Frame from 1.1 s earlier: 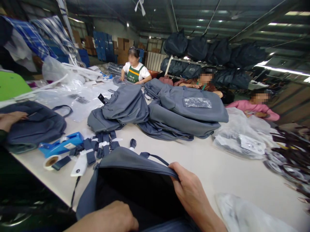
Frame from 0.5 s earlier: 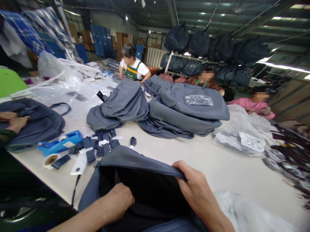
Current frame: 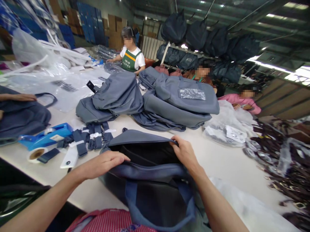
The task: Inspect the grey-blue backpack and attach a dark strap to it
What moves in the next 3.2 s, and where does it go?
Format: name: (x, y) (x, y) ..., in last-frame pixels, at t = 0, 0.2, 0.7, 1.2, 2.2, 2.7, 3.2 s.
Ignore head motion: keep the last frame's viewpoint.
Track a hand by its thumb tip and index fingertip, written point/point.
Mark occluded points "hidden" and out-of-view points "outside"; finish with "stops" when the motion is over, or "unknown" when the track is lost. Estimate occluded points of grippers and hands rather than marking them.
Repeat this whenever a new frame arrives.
grey-blue backpack: (153, 177) (160, 172) (180, 160) (142, 141) (136, 169) (146, 166) (151, 165)
left hand: (125, 159)/(131, 159) (125, 154)/(125, 141) (121, 142)/(124, 134) (140, 133)/(139, 127) (150, 162)/(151, 166) (163, 159)/(167, 157) unknown
right hand: (173, 142)/(170, 142) (178, 135)/(178, 136) (200, 114)/(192, 116) (157, 131)/(158, 128) unknown

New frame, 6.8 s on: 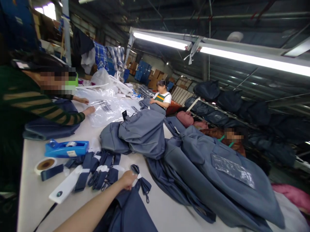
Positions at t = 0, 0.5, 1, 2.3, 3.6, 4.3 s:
dark bundled strap with clips: hidden (144, 166) (132, 199) outside outside outside

